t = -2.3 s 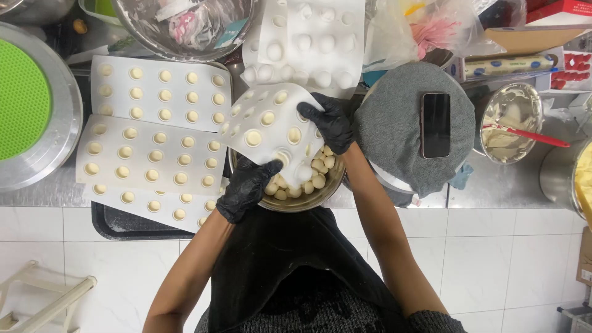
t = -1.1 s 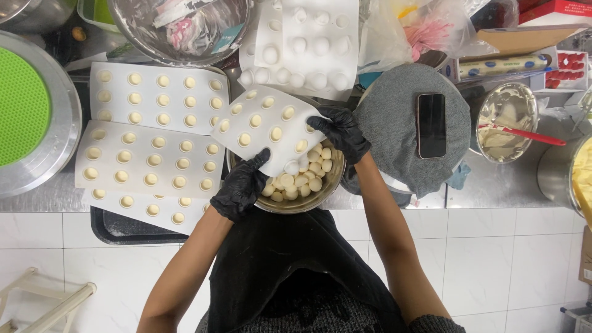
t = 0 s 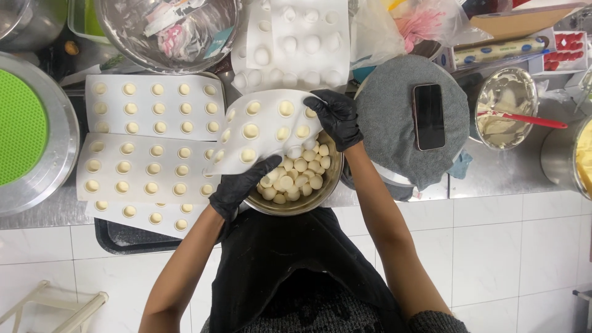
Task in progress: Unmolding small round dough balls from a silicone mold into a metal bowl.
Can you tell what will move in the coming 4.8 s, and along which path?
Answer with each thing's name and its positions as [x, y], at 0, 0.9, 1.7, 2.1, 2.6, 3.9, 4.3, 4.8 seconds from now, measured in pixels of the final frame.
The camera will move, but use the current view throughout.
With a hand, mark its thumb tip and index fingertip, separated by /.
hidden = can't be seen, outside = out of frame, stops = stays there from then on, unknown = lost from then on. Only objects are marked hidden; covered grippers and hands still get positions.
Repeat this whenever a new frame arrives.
white silicone mold: [265, 128] [271, 119] [271, 134] [275, 120] [283, 104] [279, 110] stops
left hand: [276, 162]/[273, 152] [254, 137]/[255, 127] [280, 188]/[272, 153] [269, 173]/[268, 158] [246, 131]/[249, 122] [288, 127]/[272, 88] [308, 134]/[293, 93] [280, 120]/[285, 92]
right hand: [308, 102]/[309, 94] [326, 106]/[327, 103] [300, 86]/[315, 89] [321, 81]/[331, 88] [337, 114]/[340, 113] [290, 124]/[281, 102] [305, 118]/[298, 87] [300, 130]/[294, 104]

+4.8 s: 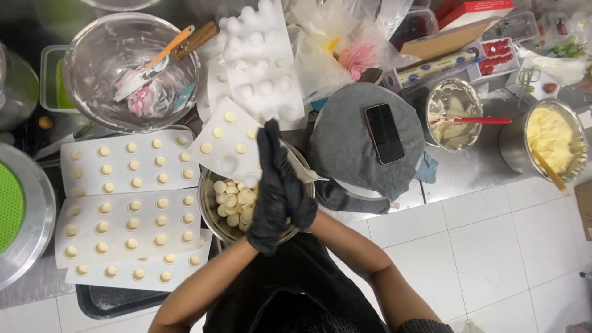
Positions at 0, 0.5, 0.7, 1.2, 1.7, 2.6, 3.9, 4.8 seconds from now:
white silicone mold: [243, 144] [243, 144] [243, 144] [243, 144] [243, 144] [243, 144] [260, 145] [272, 166]
left hand: [255, 151]/[258, 127] [276, 149]/[281, 120] [274, 174]/[288, 166] [301, 138]/[309, 111] [281, 153]/[290, 130] [275, 162]/[268, 125] [237, 154]/[243, 147] [274, 210]/[265, 194]
right hand: [277, 158]/[269, 136] [285, 164]/[290, 131] [291, 156]/[309, 124] [293, 178]/[308, 142] [280, 169]/[296, 134] [283, 169]/[278, 141] [265, 111]/[266, 93] [265, 118]/[271, 125]

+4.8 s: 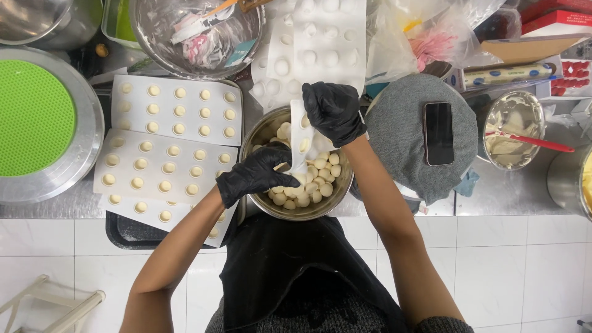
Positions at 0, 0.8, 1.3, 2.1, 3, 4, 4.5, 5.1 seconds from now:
white silicone mold: [303, 141] [301, 147] [298, 144] [303, 140] [296, 147] [302, 144] [309, 110] [305, 114]
left hand: [296, 185]/[289, 168] [302, 154]/[306, 144] [301, 180]/[301, 159] [285, 170]/[286, 126] [307, 137]/[307, 123] [292, 176]/[293, 132] [310, 169]/[287, 122] [318, 132]/[310, 111]
right hand: [308, 88]/[313, 97] [310, 103]/[315, 108] [298, 106]/[304, 110] [305, 102]/[312, 107] [308, 112]/[303, 106] [304, 96]/[300, 96] [361, 54]/[354, 45] [335, 94]/[335, 86]

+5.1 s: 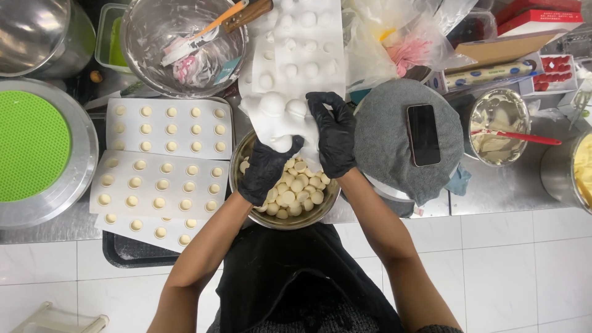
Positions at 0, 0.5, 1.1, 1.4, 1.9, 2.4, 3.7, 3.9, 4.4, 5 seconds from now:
white silicone mold: [287, 125] [285, 142] [280, 133] [272, 132] [279, 138] [282, 134] [288, 139] [283, 138] [277, 145] [279, 142]
left hand: [301, 141]/[293, 122] [292, 169]/[295, 143] [291, 170]/[289, 148] [264, 141]/[265, 130] [263, 137]/[268, 133] [265, 128]/[267, 122] [281, 135]/[282, 127] [273, 134]/[276, 128] [277, 150]/[275, 134] [288, 169]/[284, 141]
right hand: [314, 104]/[313, 97] [299, 104]/[299, 97] [300, 100]/[301, 87] [315, 114]/[306, 103] [296, 139]/[290, 130] [300, 139]/[297, 123] [321, 153]/[316, 128] [319, 146]/[316, 123] [284, 129]/[287, 117] [291, 122]/[293, 117]

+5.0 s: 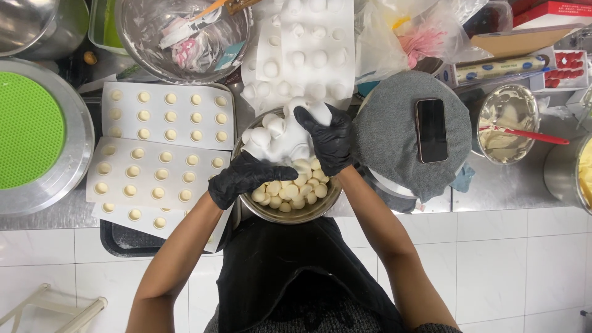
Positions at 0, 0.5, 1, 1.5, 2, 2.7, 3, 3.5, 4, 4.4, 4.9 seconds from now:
white silicone mold: [285, 136] [276, 126] [282, 142] [278, 126] [277, 143] [282, 132] [286, 146] [292, 139] [290, 135] [296, 122] [300, 131]
left hand: [294, 165]/[291, 135] [286, 149]/[287, 140] [298, 137]/[293, 130] [287, 136]/[280, 122] [283, 137]/[277, 117] [257, 136]/[268, 125] [290, 157]/[290, 140] [297, 162]/[296, 151] [294, 168]/[292, 153] [300, 167]/[299, 155] [300, 171]/[294, 145]
right hand: [298, 115]/[301, 110] [302, 109]/[304, 98] [307, 105]/[300, 102] [300, 150]/[295, 112] [314, 148]/[301, 117] [304, 117]/[305, 102] [302, 124]/[314, 106] [315, 106]/[319, 105] [311, 100]/[315, 96] [328, 92]/[335, 83] [329, 83]/[330, 79]

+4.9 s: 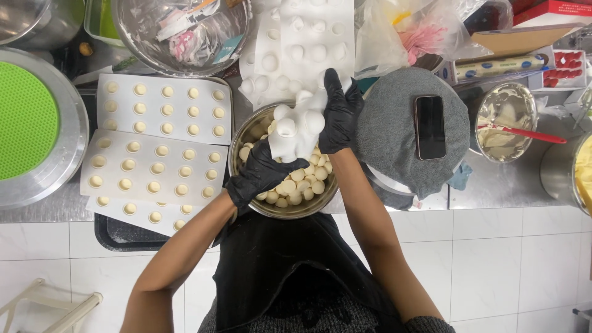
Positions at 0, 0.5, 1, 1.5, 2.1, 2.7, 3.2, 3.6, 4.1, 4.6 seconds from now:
white silicone mold: [300, 125] [282, 127] [285, 128] [291, 123] [281, 125] [287, 122] [292, 124] [289, 117] [293, 120] [295, 119]
left hand: [300, 166]/[294, 140] [289, 169]/[286, 133] [289, 161]/[285, 136] [271, 160]/[270, 124] [277, 152]/[275, 129] [281, 135]/[277, 124] [281, 137]/[276, 125] [280, 126]/[274, 117] [276, 123]/[277, 115] [283, 128]/[278, 115]
right hand: [330, 77]/[331, 73] [307, 79]/[307, 78] [302, 80]/[303, 77] [318, 78]/[316, 71] [299, 113]/[303, 93] [285, 168]/[285, 150] [291, 174]/[287, 152] [295, 175]/[290, 156] [294, 172]/[288, 154] [295, 166]/[287, 153]

